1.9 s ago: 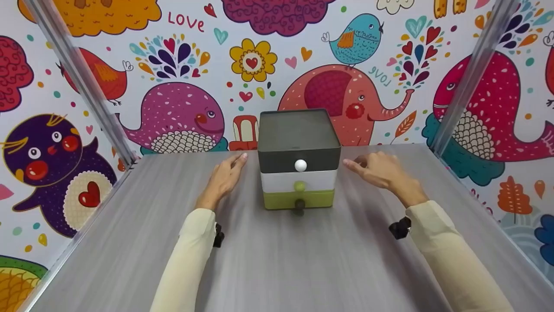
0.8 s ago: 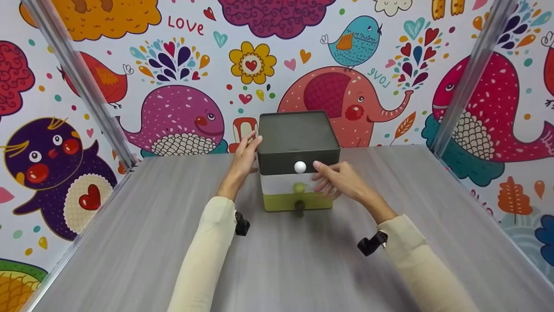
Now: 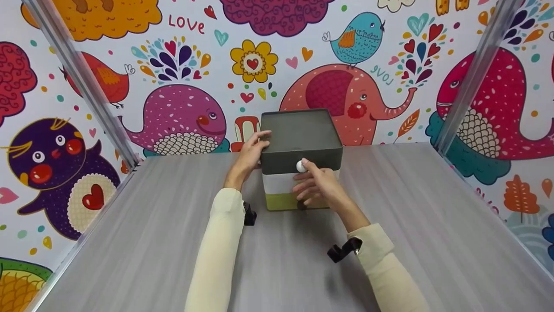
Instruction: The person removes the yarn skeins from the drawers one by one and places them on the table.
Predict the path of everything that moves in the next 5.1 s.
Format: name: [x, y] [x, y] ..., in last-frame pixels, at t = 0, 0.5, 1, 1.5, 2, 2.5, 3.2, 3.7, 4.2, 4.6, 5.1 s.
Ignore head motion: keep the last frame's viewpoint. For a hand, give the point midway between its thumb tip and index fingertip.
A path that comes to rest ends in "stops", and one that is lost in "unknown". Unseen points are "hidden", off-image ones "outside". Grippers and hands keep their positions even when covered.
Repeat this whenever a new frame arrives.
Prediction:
dark gray drawer with white knob: [301, 161] [301, 161] [302, 161] [302, 164] [303, 166] [303, 170] [306, 176] [307, 182] [309, 185] [309, 190] [309, 192]
right hand: [298, 174] [298, 171] [299, 172] [299, 174] [300, 181] [301, 189] [304, 201] [305, 212] [308, 221] [308, 229] [310, 236]

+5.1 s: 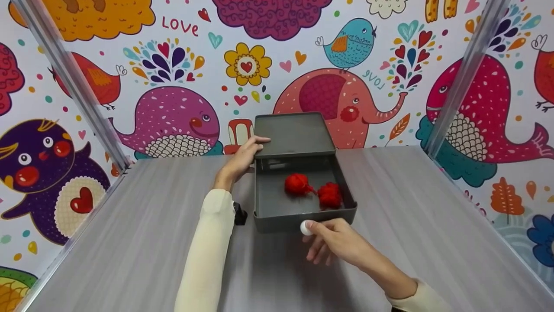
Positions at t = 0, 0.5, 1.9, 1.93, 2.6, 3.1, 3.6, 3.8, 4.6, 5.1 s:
small red yarn skein: [330, 195] [330, 195] [327, 195] [327, 195] [328, 195] [324, 190] [329, 172] [332, 166] [352, 152] [358, 160]
right hand: [303, 238] [316, 227] [319, 201] [320, 201] [325, 202] [317, 197] [325, 181] [327, 173] [349, 157] [356, 165]

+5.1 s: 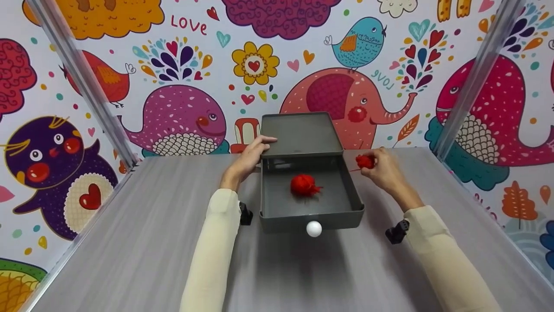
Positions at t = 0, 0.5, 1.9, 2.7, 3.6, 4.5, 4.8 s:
small red yarn skein: [365, 161] [362, 172] [359, 181] stops
right hand: [363, 167] [361, 177] [353, 187] [357, 171] [356, 161] [330, 163] [317, 170]

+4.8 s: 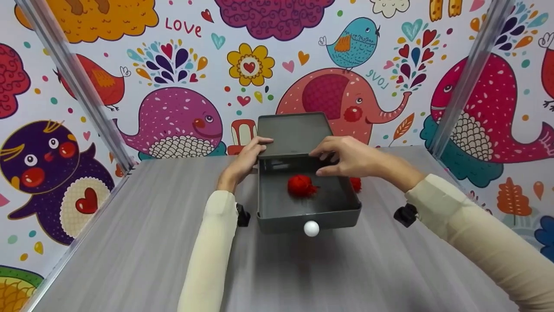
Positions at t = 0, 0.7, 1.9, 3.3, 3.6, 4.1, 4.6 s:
round red yarn skein: [300, 185] [300, 185] [297, 184] [312, 162] [322, 158] [349, 144] [358, 155]
right hand: [314, 170] [299, 177] [293, 190] [310, 169] [319, 164] [346, 150] [355, 160]

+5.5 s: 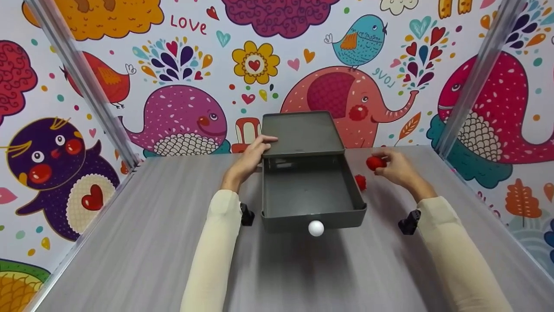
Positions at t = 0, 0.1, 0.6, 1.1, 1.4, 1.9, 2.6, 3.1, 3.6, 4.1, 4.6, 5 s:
round red yarn skein: [376, 163] [377, 165] [381, 174] [379, 179] stops
right hand: [373, 167] [373, 169] [378, 180] [377, 184] [377, 184] [375, 173] [365, 154] [356, 155] [352, 164] [344, 192] [335, 219] [325, 235]

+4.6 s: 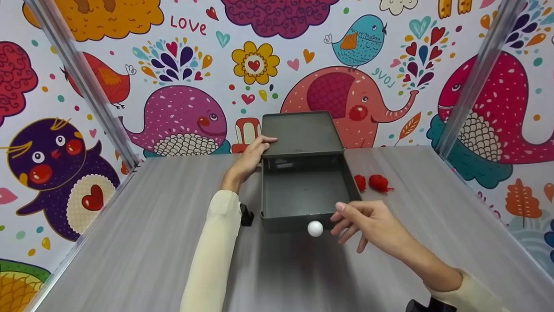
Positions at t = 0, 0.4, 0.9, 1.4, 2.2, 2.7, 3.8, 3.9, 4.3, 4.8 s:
dark gray drawer with white knob: [310, 195] [310, 195] [310, 195] [308, 192] [306, 183] [305, 176] [303, 167] stops
right hand: [334, 219] [324, 235] [309, 240] [306, 236] [303, 214] [302, 199] [299, 181] stops

